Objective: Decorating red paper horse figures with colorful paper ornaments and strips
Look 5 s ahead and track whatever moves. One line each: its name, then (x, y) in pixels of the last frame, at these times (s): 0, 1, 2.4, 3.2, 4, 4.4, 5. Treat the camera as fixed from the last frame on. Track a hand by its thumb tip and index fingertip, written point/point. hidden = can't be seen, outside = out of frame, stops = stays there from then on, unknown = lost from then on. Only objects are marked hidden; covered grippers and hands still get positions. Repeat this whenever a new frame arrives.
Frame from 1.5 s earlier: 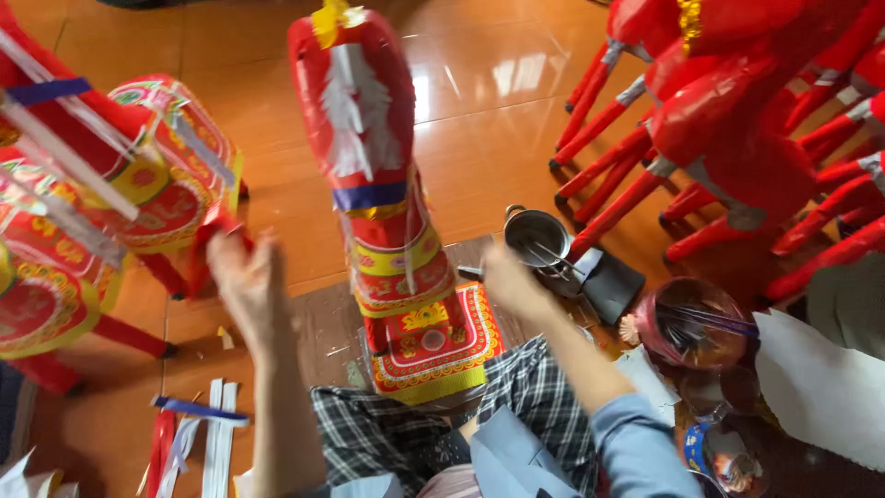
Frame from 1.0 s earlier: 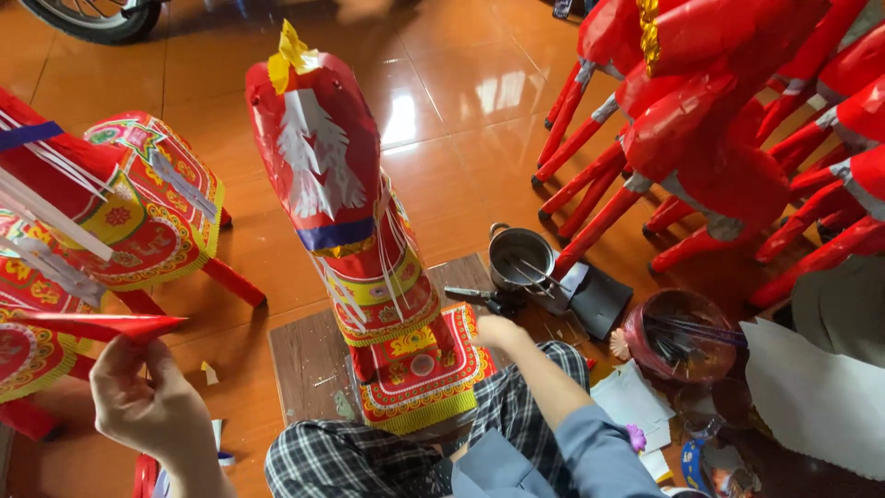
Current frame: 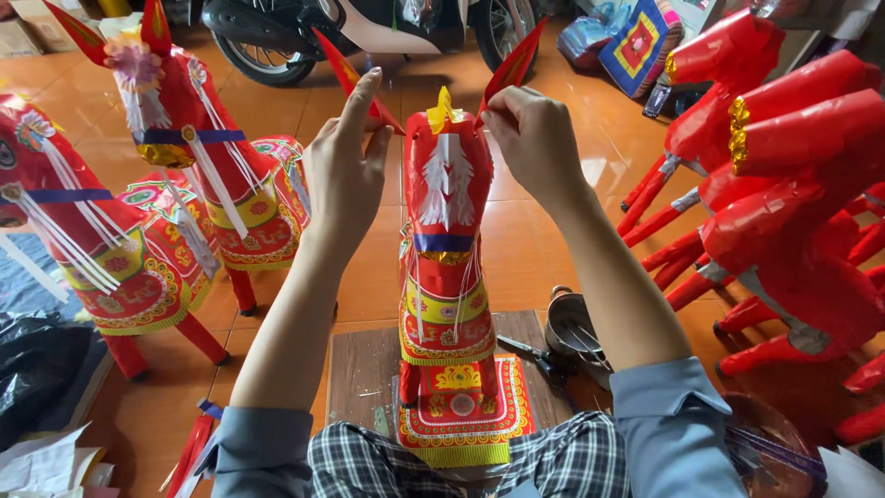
red paper horse ear: (354, 80) (388, 81) (389, 95) (384, 102) (391, 108) (397, 101) (391, 94)
red paper horse ear: (513, 66) (515, 98) (507, 99) (489, 107) (490, 110) (497, 102) (492, 98)
left hand: (383, 133)/(374, 73) (412, 135)/(415, 78) (425, 140)/(436, 93) (435, 151)/(436, 88) (435, 151)/(432, 88) (433, 156)/(435, 86) (441, 146)/(471, 111)
right hand: (485, 114)/(486, 121) (489, 165)/(479, 137) (488, 158)/(467, 122) (489, 166)/(463, 141) (495, 165)/(479, 162) (483, 138)/(495, 172) (474, 138)/(476, 159)

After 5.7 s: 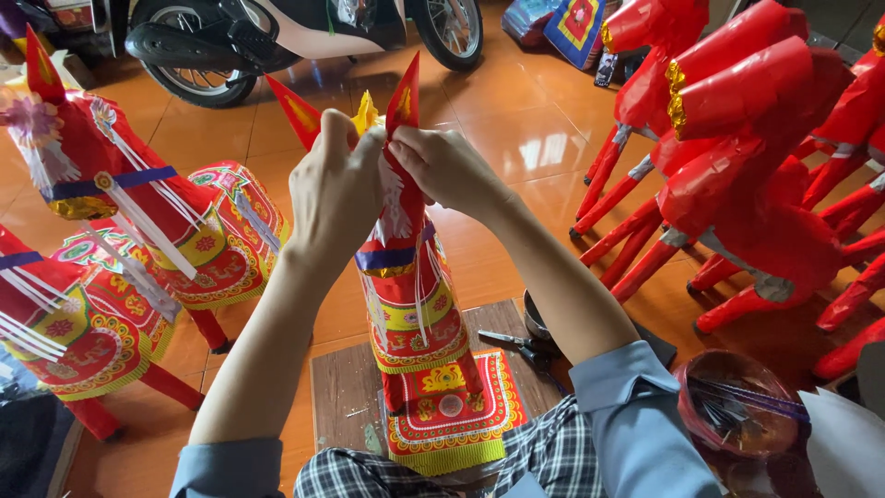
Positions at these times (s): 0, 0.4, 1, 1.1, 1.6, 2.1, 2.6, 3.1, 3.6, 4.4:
peach pleated paper rosette: hidden hidden hidden hidden (667, 402) (667, 402) (667, 402) (667, 402) (664, 400) (446, 450)
left hand: (367, 145)/(377, 136) (386, 116)/(365, 131) (291, 216)/(282, 194) (304, 207)/(291, 178) (333, 338)/(326, 322) (431, 448)/(437, 442) (454, 466)/(460, 467) (453, 468)/(458, 467) (445, 476)/(450, 476) (436, 445)/(454, 447)
right hand: (400, 139)/(395, 159) (395, 138)/(408, 168) (483, 226)/(483, 222) (469, 215)/(470, 212) (506, 317)/(505, 322) (518, 380)/(519, 393) (526, 395)/(527, 388) (707, 480)/(704, 487) (653, 423)/(657, 393) (449, 470)/(454, 473)

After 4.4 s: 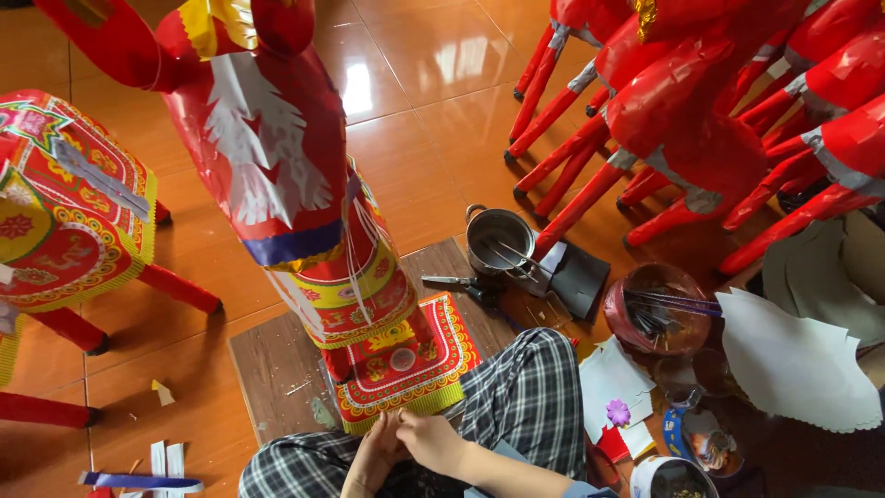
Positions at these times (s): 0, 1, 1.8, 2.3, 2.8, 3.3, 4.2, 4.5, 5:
peach pleated paper rosette: (394, 419) (402, 430) (397, 429) (432, 399) (369, 391) (362, 386) (358, 394) (367, 412) (390, 417)
thin dark glue stick: (513, 257) (505, 260) (484, 278) (459, 334) (442, 376) (405, 413) (490, 285) (510, 255) (519, 263)
left hand: (383, 414)/(402, 411) (406, 417)/(411, 417) (403, 419)/(404, 422) (439, 385)/(443, 388) (361, 385)/(365, 381) (349, 394)/(353, 384) (347, 392)/(350, 382) (352, 414)/(358, 400) (373, 417)/(374, 412)
right hand: (401, 440)/(406, 441) (510, 281)/(508, 270) (498, 301)/(488, 303) (443, 385)/(446, 383) (452, 401)/(442, 400) (442, 435)/(423, 422) (496, 364)/(482, 347) (534, 275)/(522, 274) (642, 364)/(643, 376)

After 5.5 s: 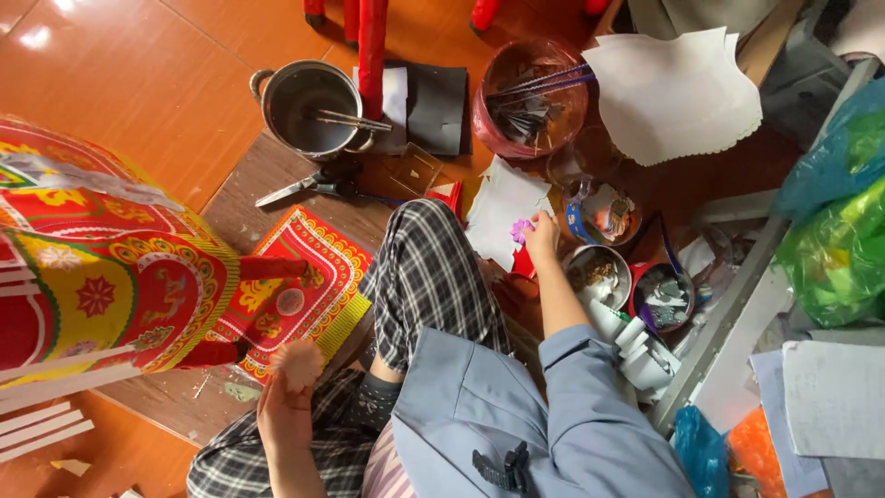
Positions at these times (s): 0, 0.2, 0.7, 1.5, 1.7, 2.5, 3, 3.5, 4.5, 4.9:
peach pleated paper rosette: (300, 365) (306, 365) (304, 366) (289, 403) (280, 407) (279, 394) (289, 346) (299, 299) (279, 375) (259, 396)
purple paper flower: (523, 231) (519, 233) (460, 205) hidden hidden (321, 343) (302, 277) (325, 267) (309, 220) (278, 281)
left hand: (280, 373)/(288, 366) (299, 376)/(299, 369) (290, 373)/(296, 359) (278, 405)/(286, 396) (264, 410)/(278, 387) (263, 403)/(274, 386) (252, 405)/(263, 390) (283, 310)/(280, 312) (262, 385)/(261, 390) (263, 402)/(257, 409)
right hand: (526, 229)/(530, 223) (510, 229)/(527, 228) (453, 211)/(453, 201) (297, 392)/(277, 377) (291, 383)/(278, 375) (317, 345)/(300, 354) (302, 285)/(298, 283) (307, 285)/(305, 274) (310, 227)/(293, 203) (276, 304)/(250, 270)

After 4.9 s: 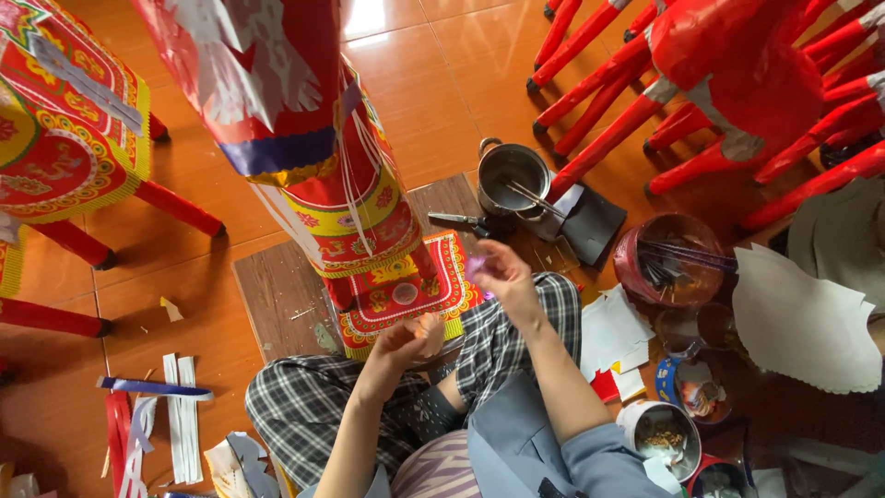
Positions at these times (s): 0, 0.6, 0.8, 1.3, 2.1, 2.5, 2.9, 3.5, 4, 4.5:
peach pleated paper rosette: (429, 333) (429, 355) (430, 352) (433, 356) (422, 362) (418, 343) (396, 333) (414, 314) (426, 319) (429, 324)
purple paper flower: (476, 267) (435, 326) (434, 325) (431, 335) (435, 333) (453, 300) (457, 292) (433, 341) (428, 323) (429, 323)
left hand: (428, 340)/(421, 342) (442, 354)/(441, 350) (439, 353)/(438, 351) (438, 370)/(440, 366) (427, 358)/(422, 357) (419, 343)/(415, 337) (401, 330)/(397, 328) (403, 311)/(409, 302) (414, 321)/(426, 320) (424, 324)/(427, 323)
right hand: (473, 280)/(474, 247) (438, 338)/(421, 308) (434, 339)/(420, 306) (433, 343)/(423, 316) (441, 351)/(418, 326) (456, 305)/(455, 294) (469, 288)/(468, 282) (432, 342)/(431, 337) (425, 319)/(435, 293) (435, 313)/(433, 299)

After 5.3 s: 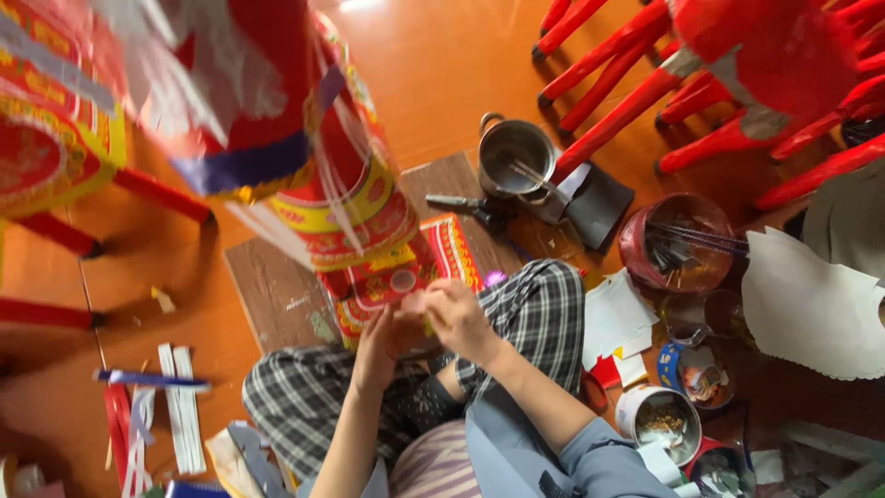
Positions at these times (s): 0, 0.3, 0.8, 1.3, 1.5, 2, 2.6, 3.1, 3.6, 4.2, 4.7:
peach pleated paper rosette: (413, 306) (400, 307) (389, 331) (395, 321) (387, 326) (393, 319) (383, 282) (392, 282) (381, 306) (375, 317) (360, 324)
purple paper flower: hidden hidden hidden hidden hidden hidden (384, 281) (394, 280) (382, 305) (375, 317) (360, 324)
thin dark glue stick: (536, 178) (536, 178) (529, 170) (495, 190) (494, 199) (493, 191) (435, 300) (445, 298) (442, 148) (391, 111) (538, 162)
left hand: (396, 310)/(405, 299) (392, 307)/(382, 290) (373, 327)/(376, 325) (378, 323)/(381, 323) (371, 327)/(373, 325) (376, 319)/(378, 327) (366, 290)/(371, 282) (372, 287)/(379, 276) (365, 306)/(377, 298) (357, 317)/(370, 307) (342, 324)/(353, 317)
right hand: (423, 305)/(422, 306) (433, 301)/(426, 275) (544, 191)/(541, 189) (504, 221)/(502, 220) (497, 218)/(488, 218) (501, 210)/(490, 213) (492, 317)/(470, 308) (492, 317)/(471, 309) (474, 203)/(465, 183) (434, 161)/(413, 157) (547, 190)/(537, 179)

